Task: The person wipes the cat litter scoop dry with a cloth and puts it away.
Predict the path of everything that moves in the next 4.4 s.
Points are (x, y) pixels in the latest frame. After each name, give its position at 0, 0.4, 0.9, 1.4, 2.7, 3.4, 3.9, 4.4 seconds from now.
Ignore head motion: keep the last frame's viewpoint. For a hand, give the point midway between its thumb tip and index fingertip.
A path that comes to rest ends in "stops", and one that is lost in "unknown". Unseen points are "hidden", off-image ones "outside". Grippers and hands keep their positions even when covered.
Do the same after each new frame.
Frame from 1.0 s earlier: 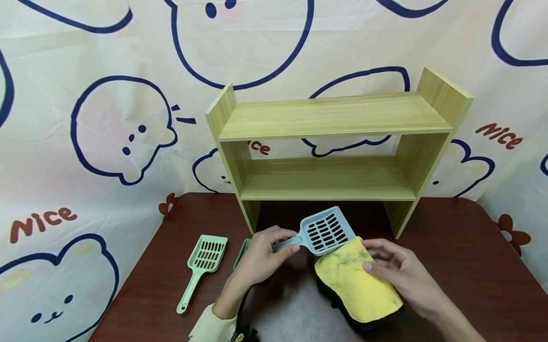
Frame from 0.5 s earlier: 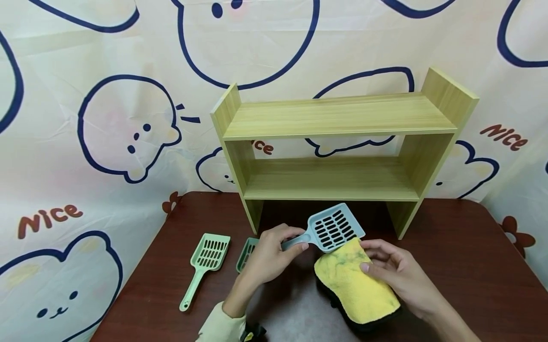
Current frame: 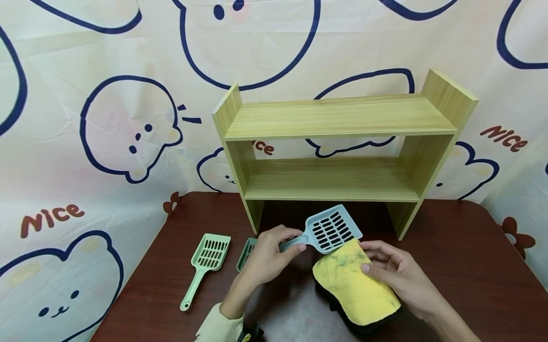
light blue litter scoop: (323, 233) (317, 234) (309, 235) (286, 220) (247, 163) (258, 120) (268, 110) (272, 113)
yellow cloth with dark backing: (357, 284) (360, 282) (369, 286) (370, 289) stops
left hand: (299, 243) (295, 243) (285, 246) (260, 234) (215, 179) (231, 137) (244, 122) (251, 123)
right hand: (355, 256) (359, 254) (368, 255) (370, 257) stops

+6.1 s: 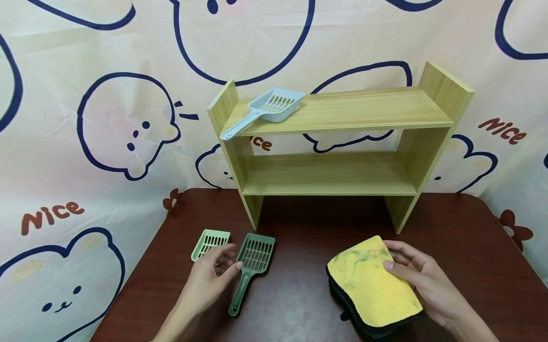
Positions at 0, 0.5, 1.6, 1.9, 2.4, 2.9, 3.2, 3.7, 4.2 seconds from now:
dark green litter scoop: (253, 264) (252, 264) (262, 262) (267, 259) (279, 244) (297, 232) (305, 226) (312, 224) (312, 228)
yellow cloth with dark backing: (373, 284) (373, 285) (372, 284) (374, 282) (375, 275) (377, 265) (376, 259) (375, 251) (371, 249)
left hand: (234, 255) (239, 276) (239, 280) (245, 273) (256, 256) (274, 242) (281, 234) (287, 233) (287, 235)
right hand: (376, 254) (376, 254) (374, 254) (377, 252) (379, 246) (381, 237) (381, 231) (379, 223) (374, 221)

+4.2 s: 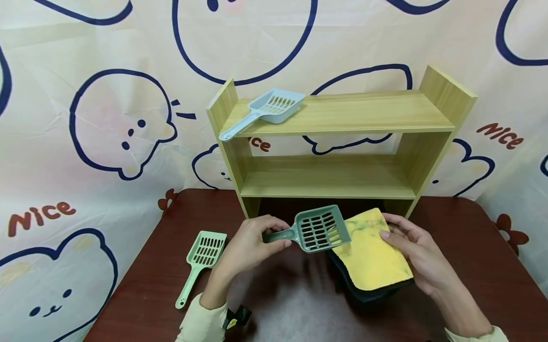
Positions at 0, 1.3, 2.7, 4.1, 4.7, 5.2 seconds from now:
dark green litter scoop: (312, 231) (313, 236) (334, 250) (331, 254) (331, 252) (325, 248)
yellow cloth with dark backing: (371, 253) (372, 267) (367, 271) (361, 274) (364, 273) (371, 268)
left hand: (286, 238) (290, 242) (314, 260) (318, 261) (313, 260) (304, 255)
right hand: (374, 224) (371, 231) (360, 238) (345, 244) (355, 241) (366, 236)

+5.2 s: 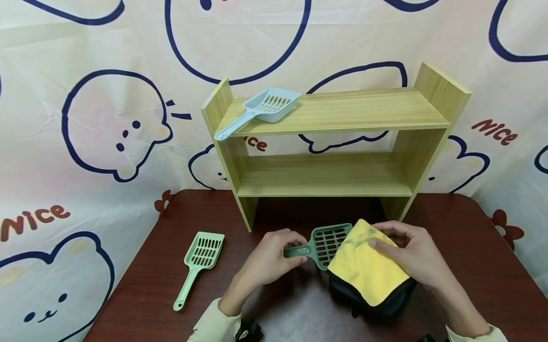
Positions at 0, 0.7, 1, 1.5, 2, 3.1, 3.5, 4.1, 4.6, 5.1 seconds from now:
dark green litter scoop: (323, 247) (330, 255) (328, 257) (327, 250) (320, 243) (306, 228) (308, 229) (314, 230) (322, 231) (326, 229)
yellow cloth with dark backing: (369, 266) (363, 275) (360, 278) (361, 272) (370, 263) (379, 248) (379, 246) (370, 249) (360, 252) (351, 254)
left hand: (301, 254) (312, 261) (316, 264) (308, 259) (299, 251) (284, 237) (284, 238) (289, 238) (296, 240) (301, 238)
right hand: (364, 234) (346, 245) (341, 249) (352, 242) (365, 233) (378, 224) (378, 222) (371, 222) (359, 221) (353, 223)

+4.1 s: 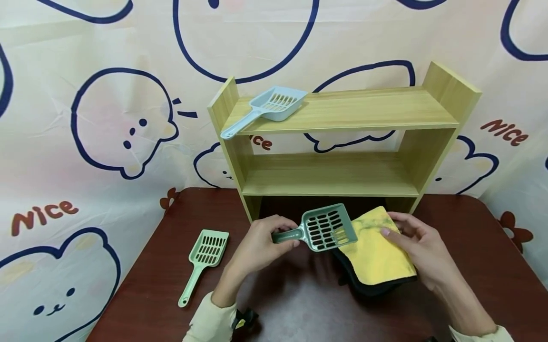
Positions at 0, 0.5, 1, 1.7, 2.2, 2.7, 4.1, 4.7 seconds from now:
dark green litter scoop: (319, 230) (327, 231) (331, 229) (331, 232) stops
yellow cloth with dark backing: (376, 249) (365, 252) (356, 254) (361, 255) (373, 253) (365, 255) stops
left hand: (294, 238) (301, 239) (306, 238) (305, 240) stops
right hand: (376, 222) (365, 221) (358, 223) (362, 226) (376, 225) (365, 225) stops

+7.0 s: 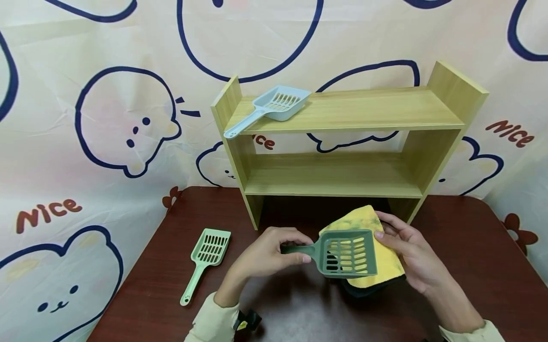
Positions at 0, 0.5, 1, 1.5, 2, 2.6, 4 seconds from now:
dark green litter scoop: (336, 253) (341, 254) (332, 249) (330, 248) (335, 249) (336, 250) (318, 234)
yellow cloth with dark backing: (366, 250) (356, 254) (372, 246) (375, 245) (366, 251) (362, 253) (374, 257)
left hand: (307, 255) (312, 256) (305, 251) (304, 251) (308, 253) (309, 253) (293, 240)
right hand: (368, 223) (358, 229) (371, 221) (373, 220) (364, 225) (361, 227) (372, 226)

